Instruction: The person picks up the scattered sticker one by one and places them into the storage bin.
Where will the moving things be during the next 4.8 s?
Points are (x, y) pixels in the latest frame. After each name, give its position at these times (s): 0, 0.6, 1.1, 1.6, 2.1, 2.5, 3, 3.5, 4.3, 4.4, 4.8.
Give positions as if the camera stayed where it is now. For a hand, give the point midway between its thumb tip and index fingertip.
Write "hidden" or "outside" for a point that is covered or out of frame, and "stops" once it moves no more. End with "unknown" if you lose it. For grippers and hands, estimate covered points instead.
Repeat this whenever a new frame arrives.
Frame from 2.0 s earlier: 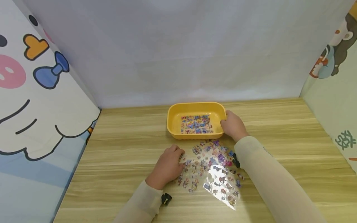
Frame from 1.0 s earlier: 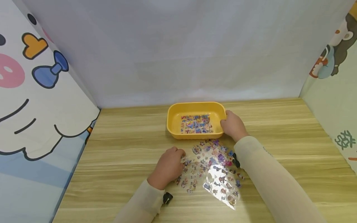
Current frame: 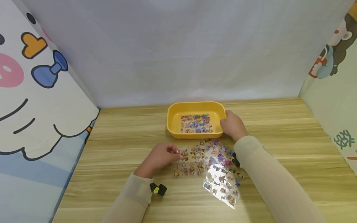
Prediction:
clear sticker sheet with small cartoon figures: (190, 161) (192, 155) (190, 153) (192, 146) (194, 136) (192, 120) (195, 112) (197, 120) (199, 124) stops
left hand: (178, 154) (177, 148) (178, 145) (180, 137) (182, 130) (180, 117) (184, 110) (187, 116) (176, 116) (176, 116) (168, 112)

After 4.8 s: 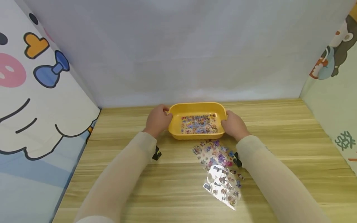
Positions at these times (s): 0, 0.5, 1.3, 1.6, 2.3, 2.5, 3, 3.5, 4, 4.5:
clear sticker sheet with pink and purple ponies: (220, 159) (220, 159) (220, 159) (220, 159) (220, 159) (220, 159) (220, 159) (221, 158) (222, 156) (226, 152)
left hand: (169, 113) (167, 119) stops
right hand: (220, 116) (220, 116) (226, 123) (228, 144) (227, 154) (227, 155) (227, 156) (227, 155) (227, 153) (232, 149)

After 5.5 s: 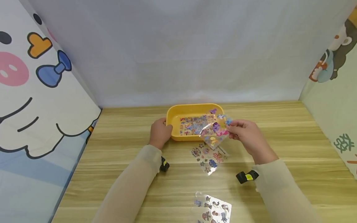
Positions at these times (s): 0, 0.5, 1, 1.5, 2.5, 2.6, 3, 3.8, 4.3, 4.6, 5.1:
clear sticker sheet with pink and purple ponies: (215, 128) (202, 119) (201, 121) (199, 121) (195, 125) stops
clear sticker sheet with gray and brown characters: (212, 211) (212, 211) (212, 211) (212, 211) (212, 211) (212, 211) (212, 211) (207, 197) (210, 197) (212, 197) (212, 195)
right hand: (222, 127) (206, 117) (204, 117) (207, 116) (202, 141) (201, 150) (207, 177) (210, 178) (211, 182) (212, 183) (209, 180)

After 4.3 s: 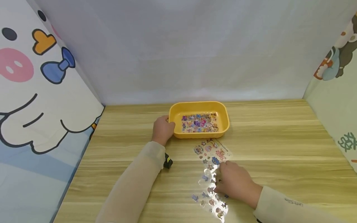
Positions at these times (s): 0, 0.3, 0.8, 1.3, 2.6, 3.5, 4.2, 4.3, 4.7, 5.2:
clear sticker sheet with gray and brown characters: (212, 194) (214, 195) (214, 192) (213, 188) (207, 146) (201, 117) (196, 123) stops
right hand: (214, 179) (214, 180) (211, 178) (212, 171) (211, 133) (205, 112) (207, 117) (208, 117) (209, 120) (215, 131)

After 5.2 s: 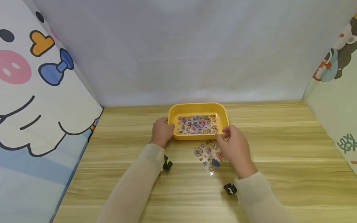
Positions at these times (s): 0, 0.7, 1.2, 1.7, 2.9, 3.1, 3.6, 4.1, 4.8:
clear sticker sheet with shells and starfish: (211, 155) (211, 155) (211, 156) (211, 156) (208, 161) (207, 161) (203, 160) (205, 122) (202, 120)
right hand: (215, 132) (218, 146) (218, 153) (221, 152) (216, 153) (215, 153) (212, 151) (214, 127) (207, 122)

